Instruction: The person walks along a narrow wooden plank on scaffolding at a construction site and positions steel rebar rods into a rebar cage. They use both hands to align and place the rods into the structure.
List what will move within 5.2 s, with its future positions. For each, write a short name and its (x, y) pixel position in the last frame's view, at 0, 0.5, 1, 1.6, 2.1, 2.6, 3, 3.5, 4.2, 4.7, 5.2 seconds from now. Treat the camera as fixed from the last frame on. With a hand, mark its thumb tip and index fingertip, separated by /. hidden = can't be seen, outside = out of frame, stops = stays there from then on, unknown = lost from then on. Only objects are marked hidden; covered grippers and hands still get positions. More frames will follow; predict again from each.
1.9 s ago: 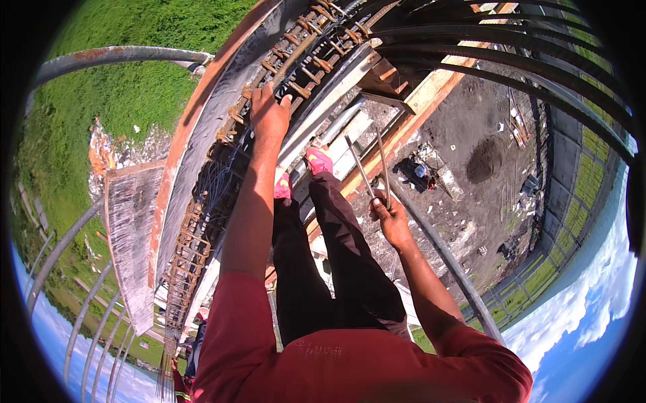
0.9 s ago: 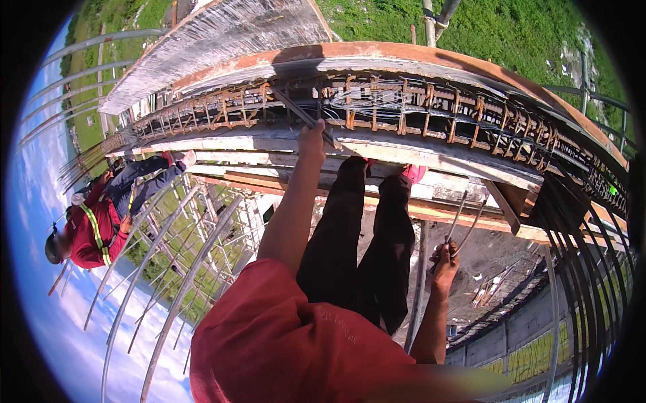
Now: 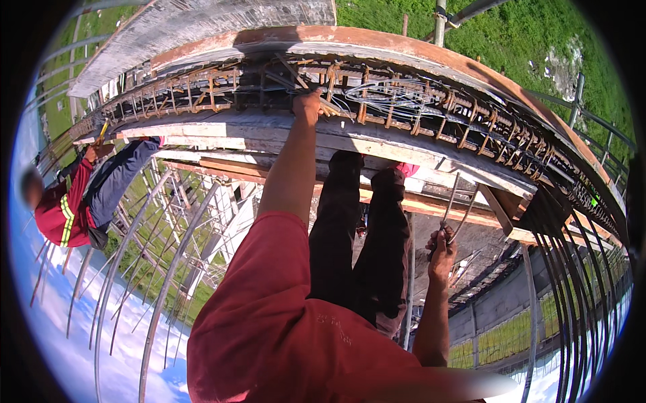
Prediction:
short steel rebar rod: (450, 199) (448, 204) (450, 203) (451, 207) (444, 217) (439, 204) (411, 194) (303, 134) (278, 171) (327, 193) (410, 231)
short steel rebar rod: (465, 213) (462, 216) (463, 215) (462, 215) (451, 230) (447, 214) (425, 207) (605, 312) hidden (582, 327) (519, 321)
bunch of short rusty rebar rods: (304, 89) (302, 90) (301, 95) (303, 75) (304, 84) (298, 88) (298, 88) (298, 88) (298, 88) (298, 88) hidden
left hand: (318, 87)/(318, 99) (317, 94)/(316, 101) (318, 95)/(317, 101) (327, 74)/(325, 76) (303, 96)/(297, 80) (356, 113)/(351, 113) (415, 188)/(414, 191) (312, 144)/(310, 148) (286, 185)/(284, 186) (283, 127)/(278, 109) (410, 251)/(412, 220)
right hand: (441, 232)/(441, 225) (440, 232)/(439, 224) (441, 230)/(440, 223) (435, 236)/(442, 226) (429, 245)/(433, 238) (425, 236)/(428, 224) (407, 234)/(411, 221) (581, 320)/(590, 317) unknown

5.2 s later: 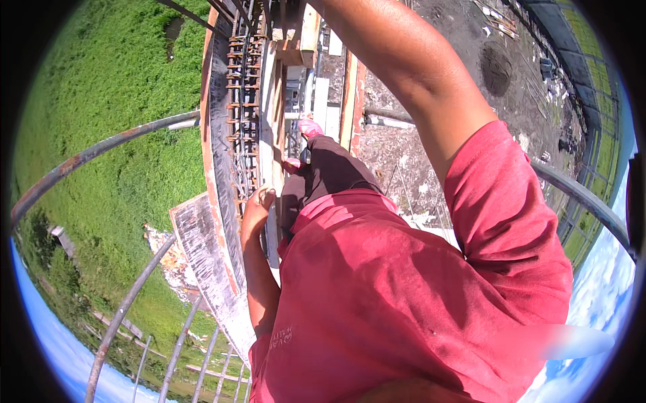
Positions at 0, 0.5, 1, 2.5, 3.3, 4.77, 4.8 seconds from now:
short steel rebar rod: (264, 191) (121, 24) hidden hidden hidden hidden hidden
short steel rebar rod: (355, 20) (392, 89) (389, 94) hidden hidden hidden hidden
left hand: (273, 192)/(266, 185) outside/(111, 1) unknown
right hand: outside (390, 108)/(388, 104) (389, 112)/(388, 106) unknown

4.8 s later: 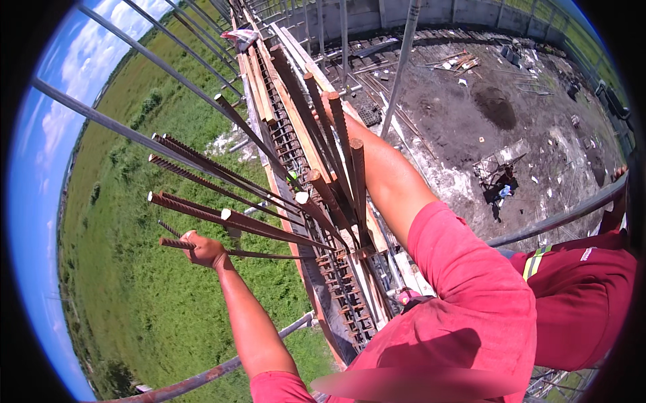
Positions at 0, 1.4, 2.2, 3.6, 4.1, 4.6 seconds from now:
right hand: (316, 102)/(318, 101) (306, 102)/(304, 99) (307, 67)/(307, 65) (331, 220)/(318, 205) (322, 201)/(322, 187) (329, 206)/(314, 192)

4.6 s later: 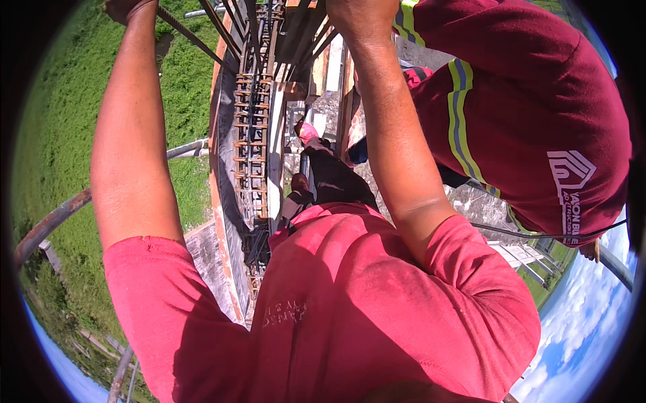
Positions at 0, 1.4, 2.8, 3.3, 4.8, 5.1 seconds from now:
short steel rebar rod: hidden outside outside outside (227, 135) (239, 115)
short steel rebar rod: hidden outside (312, 11) (259, 97) (267, 50) (246, 64)
left hand: outside outside outside outside (210, 126)/(200, 129) (234, 113)/(232, 113)
right hand: outside outside (332, 29)/(332, 3) (305, 90)/(300, 84) (292, 40)/(298, 40) (283, 38)/(264, 38)

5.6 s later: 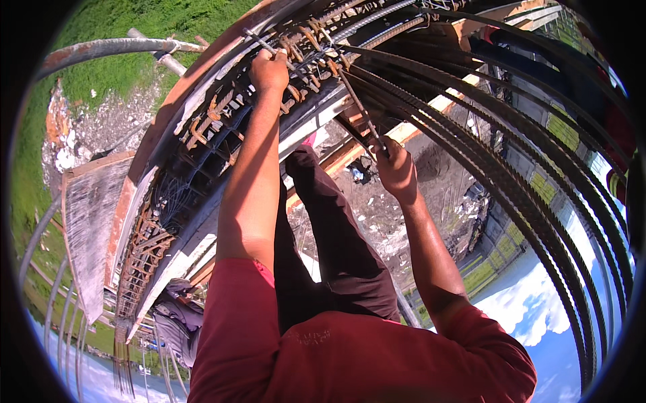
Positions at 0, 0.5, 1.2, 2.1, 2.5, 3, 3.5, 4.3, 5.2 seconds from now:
short steel rebar rod: (271, 50) (284, 57) (346, 63) (320, 37) (313, 45) (327, 110) (337, 97) (336, 98) (338, 107)
short steel rebar rod: (362, 111) (358, 104) (380, 165) (374, 171) (378, 175) (354, 112) (358, 100) (344, 98) (354, 112)
left hand: (283, 53)/(277, 58) (292, 66)/(284, 68) (351, 35)/(353, 46) (315, 60)/(310, 55) (306, 58)/(302, 54) (326, 95)/(338, 102) (306, 62)/(304, 56) (289, 70)/(292, 64) (294, 68)/(285, 65)
right hand: (377, 146)/(377, 141) (363, 135)/(364, 131) (378, 185)/(377, 192) (371, 187)/(369, 192) (373, 187)/(372, 195) (360, 150)/(355, 146) (360, 137)/(361, 131) (356, 131)/(356, 117) (362, 154)/(364, 143)

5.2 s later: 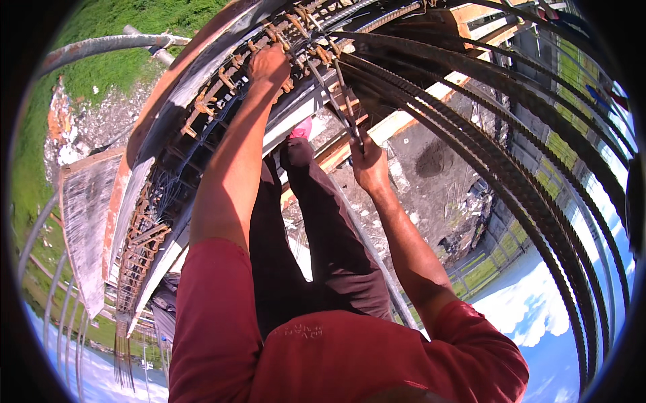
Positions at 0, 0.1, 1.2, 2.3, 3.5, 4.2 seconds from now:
short steel rebar rod: (329, 96) (328, 96) (253, 31) (257, 36) (208, 37) (236, 132)
short steel rebar rod: (346, 101) (346, 101) (323, 99) (334, 108) (304, 96) (309, 86)
left hand: (284, 57)/(275, 54) (281, 57)/(274, 55) (247, 14)/(241, 20) (261, 30)/(254, 37) (211, 29)/(210, 48) (247, 134)/(245, 141)
right hand: (354, 145)/(357, 133) (354, 142)/(356, 131) (338, 141)/(339, 131) (343, 142)/(343, 134) (316, 113)/(309, 124) (336, 106)/(331, 88)

